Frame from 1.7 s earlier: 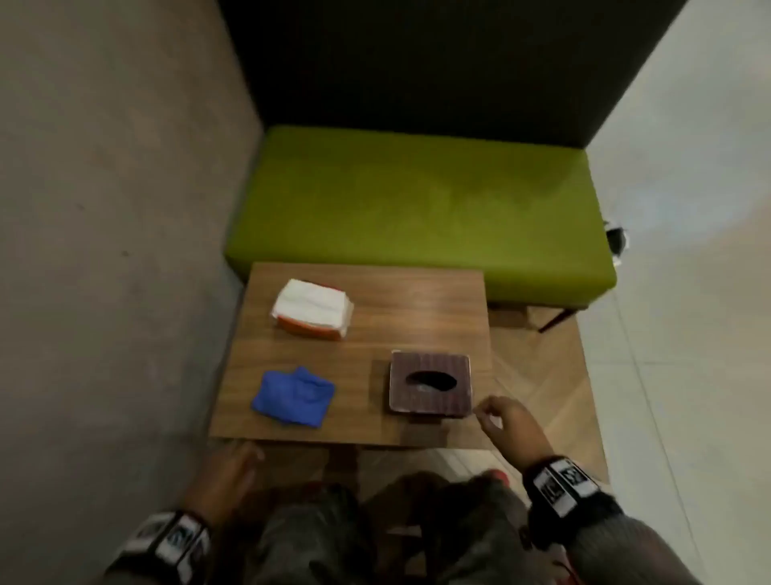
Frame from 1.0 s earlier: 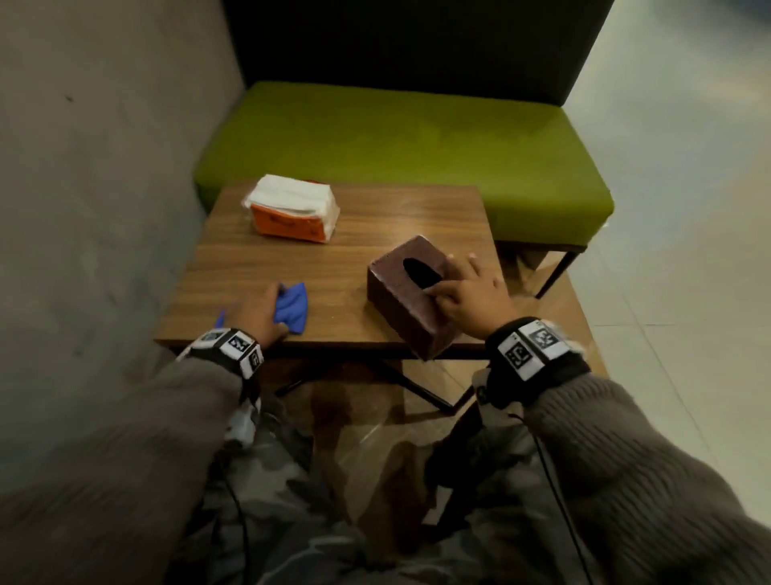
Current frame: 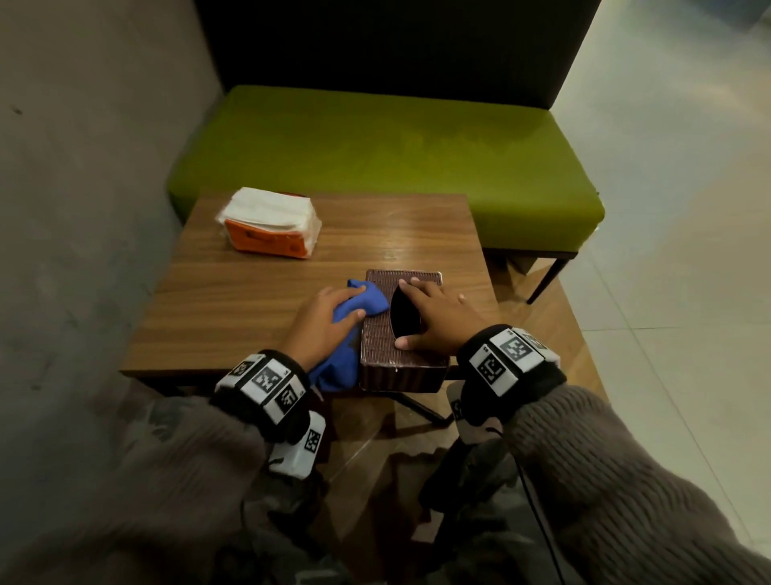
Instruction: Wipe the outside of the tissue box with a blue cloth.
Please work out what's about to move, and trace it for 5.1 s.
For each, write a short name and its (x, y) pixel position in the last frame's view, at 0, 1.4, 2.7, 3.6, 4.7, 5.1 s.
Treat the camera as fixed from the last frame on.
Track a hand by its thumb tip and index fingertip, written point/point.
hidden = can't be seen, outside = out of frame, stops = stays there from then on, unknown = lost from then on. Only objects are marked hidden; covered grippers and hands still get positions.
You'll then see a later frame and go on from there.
brown woven tissue box: (402, 328) (400, 325) (386, 320) (386, 318) (368, 329) (367, 327)
blue cloth: (349, 332) (338, 382) (338, 379) (323, 337) (344, 378) (358, 366)
left hand: (362, 310)/(364, 287) (356, 354)/(356, 330) (336, 346)/(341, 320) (326, 317)/(333, 298) (346, 370)/(360, 341) (352, 384)/(369, 352)
right hand: (397, 342)/(403, 275) (386, 336)/(390, 282) (367, 328)/(368, 286) (372, 316)/(367, 284) (375, 338)/(382, 293) (373, 335)/(381, 291)

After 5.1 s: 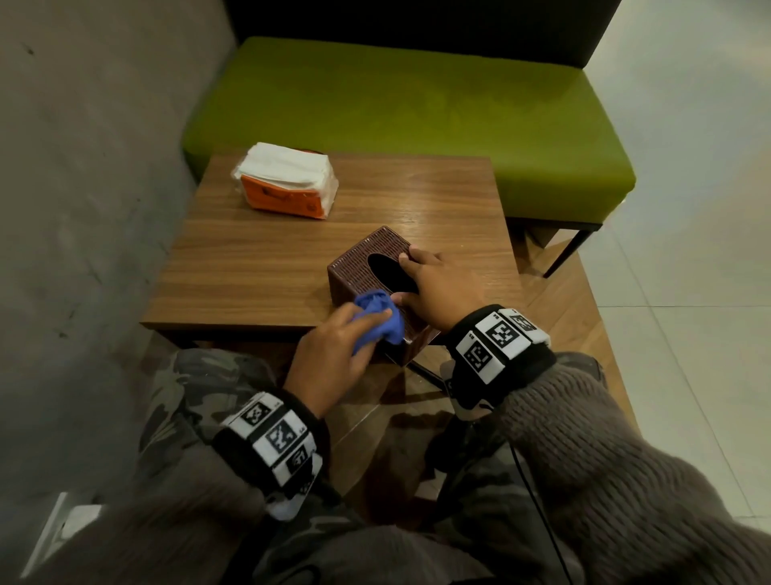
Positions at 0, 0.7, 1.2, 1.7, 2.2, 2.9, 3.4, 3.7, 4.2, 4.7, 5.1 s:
brown woven tissue box: (385, 285) (390, 285) (399, 281) (406, 283) (393, 287) (390, 285) (390, 282) (392, 284) (399, 286) (404, 283) (390, 282)
blue cloth: (377, 321) (365, 336) (343, 330) (342, 332) (343, 327) (349, 343) (363, 340) (362, 321) (307, 264) (366, 288) (358, 287)
left hand: (370, 340)/(387, 309) (358, 326)/(377, 299) (341, 326)/(365, 303) (348, 324)/(356, 295) (347, 325)/(359, 298) (347, 319)/(360, 295) (367, 312)/(376, 291) (365, 328)/(377, 309) (313, 237)/(307, 211) (380, 305)/(384, 278) (365, 306)/(375, 291)
right hand: (392, 294)/(400, 250) (389, 291)/(401, 249) (400, 303)/(386, 252) (382, 299)/(391, 252) (384, 299)/(390, 252) (388, 292)/(385, 252) (387, 291)/(384, 252) (393, 294)/(388, 252) (372, 314)/(411, 255) (392, 324)/(414, 255) (407, 319)/(402, 249)

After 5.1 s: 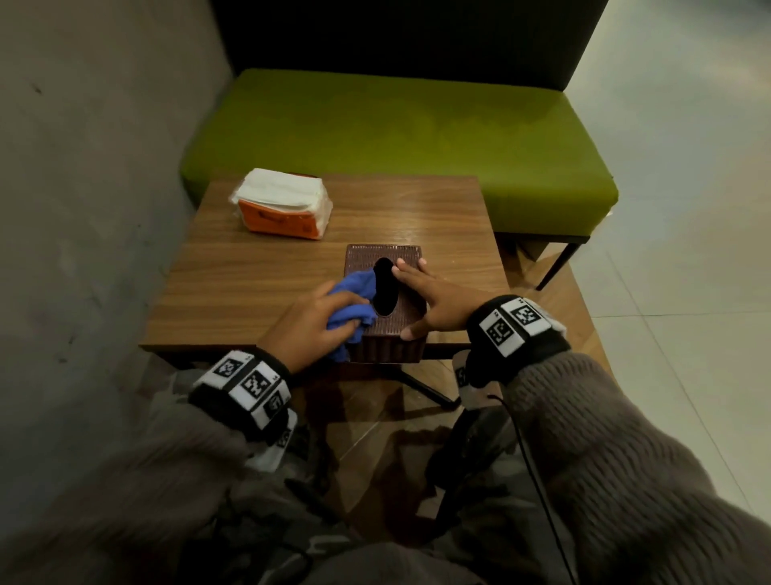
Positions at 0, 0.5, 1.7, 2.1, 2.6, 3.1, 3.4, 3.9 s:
brown woven tissue box: (384, 299) (366, 287) (362, 287) stops
blue cloth: (353, 305) (370, 315) (373, 306) (370, 306) (388, 320) (380, 313) (409, 311) (406, 278)
left hand: (360, 323)/(370, 309) (376, 336)/(381, 323) (377, 324)/(383, 306) (375, 322)/(380, 308) (390, 345)/(401, 321) (377, 325)/(387, 300) (405, 332)/(416, 316) (410, 281)/(418, 262)
right hand: (402, 335)/(395, 268) (360, 345)/(435, 276) (374, 351)/(421, 273) (372, 351)/(417, 273) (375, 338)/(419, 271) (373, 346)/(420, 272) (376, 339)/(434, 268) (371, 349)/(415, 283)

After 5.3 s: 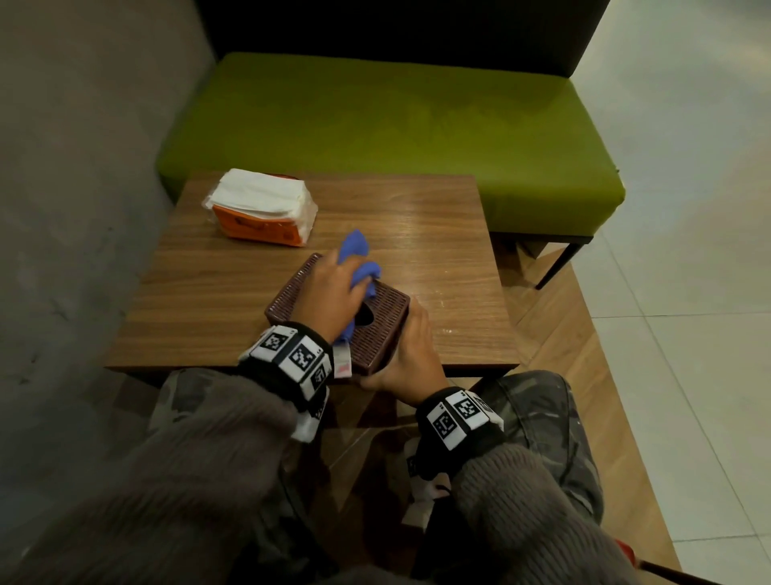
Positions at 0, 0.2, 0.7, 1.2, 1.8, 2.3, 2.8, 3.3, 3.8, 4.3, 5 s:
brown woven tissue box: (341, 314) (329, 308) (337, 304) (338, 304) (358, 313) (361, 324) (354, 322) (361, 322) (342, 312) (336, 308) (333, 322)
blue cloth: (358, 268) (400, 302) (366, 328) (363, 335) (318, 330) (315, 318) (367, 294) (331, 320) (354, 314) (360, 307) (349, 317)
left hand: (364, 280)/(369, 261) (398, 324)/(407, 302) (360, 356)/(376, 331) (357, 359)/(374, 331) (327, 350)/(332, 323) (320, 338)/(329, 315) (376, 309)/(373, 296) (340, 346)/(346, 330) (362, 333)/(364, 319) (370, 322)/(370, 309) (363, 327)/(370, 316)
right hand: (351, 375)/(399, 296) (354, 379)/(396, 302) (354, 377)/(399, 302) (352, 371)/(403, 300) (387, 300)/(413, 282) (386, 287)/(399, 269) (394, 284)/(400, 273) (389, 274)/(403, 265) (342, 363)/(379, 292) (333, 369)/(370, 284) (354, 366)/(376, 271)

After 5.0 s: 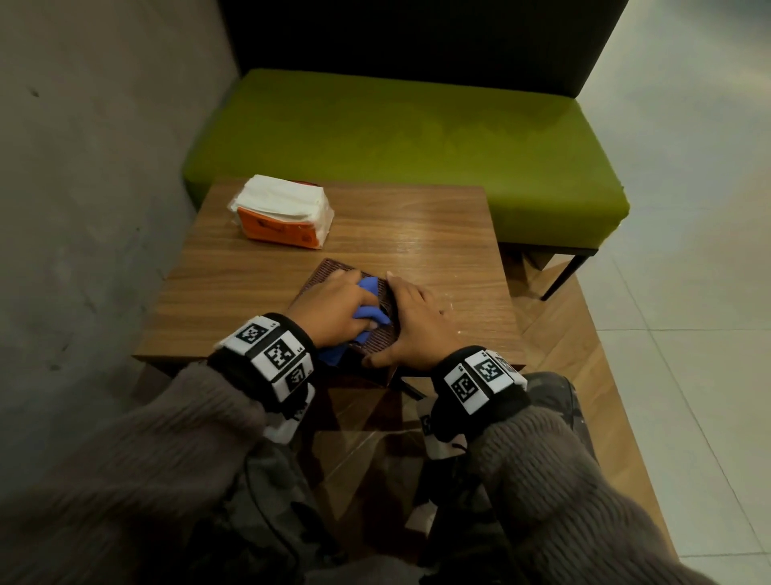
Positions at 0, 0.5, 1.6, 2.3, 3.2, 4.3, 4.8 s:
brown woven tissue box: (349, 317) (361, 305) (356, 313) (349, 306) (374, 288) (370, 321) (357, 302)
blue cloth: (365, 312) (342, 319) (290, 413) (318, 405) (309, 279) (309, 284) (382, 314)
left hand: (378, 322)/(384, 313) (356, 305)/(349, 302) (299, 336)/(303, 367) (353, 360)/(298, 312) (317, 250)/(306, 225) (319, 273)/(310, 258) (403, 325)/(403, 284)
right hand: (368, 359)/(390, 271) (378, 310)/(385, 271) (372, 301)/(390, 266) (381, 337)/(403, 288) (372, 353)/(425, 266) (369, 385)/(420, 299) (367, 360)/(422, 286)

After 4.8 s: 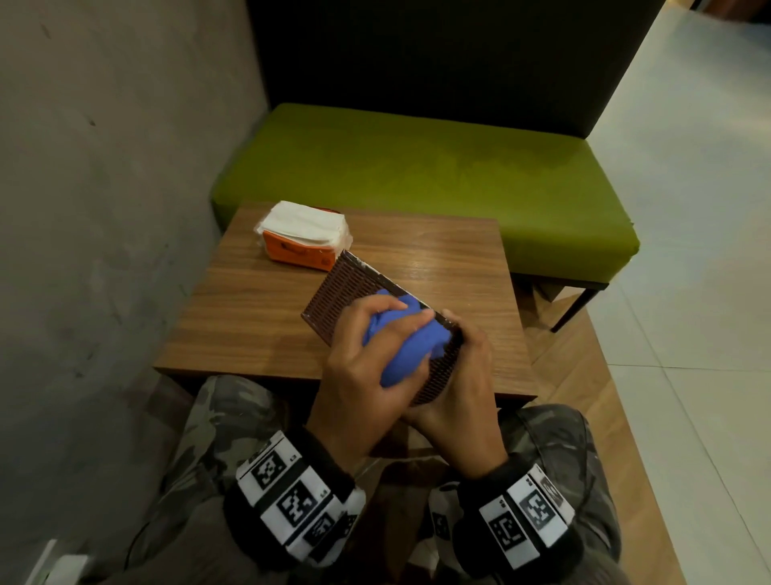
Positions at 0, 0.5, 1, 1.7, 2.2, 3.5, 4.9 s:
brown woven tissue box: (378, 326) (390, 339) (392, 339) (407, 315) (397, 322) (408, 340) (403, 343)
blue cloth: (405, 338) (401, 302) (362, 276) (364, 261) (337, 246) (357, 357) (323, 349)
left hand: (424, 349)/(425, 310) (421, 311)/(418, 287) (379, 280)/(383, 261) (386, 261)/(382, 243) (355, 241)/(349, 231) (368, 363)/(375, 329) (353, 393)/(367, 285)
right hand: (387, 383)/(441, 313) (385, 389)/(445, 313) (384, 394)/(439, 315) (397, 376)/(458, 295) (399, 386)/(458, 304) (410, 406)/(465, 320) (426, 416)/(490, 298)

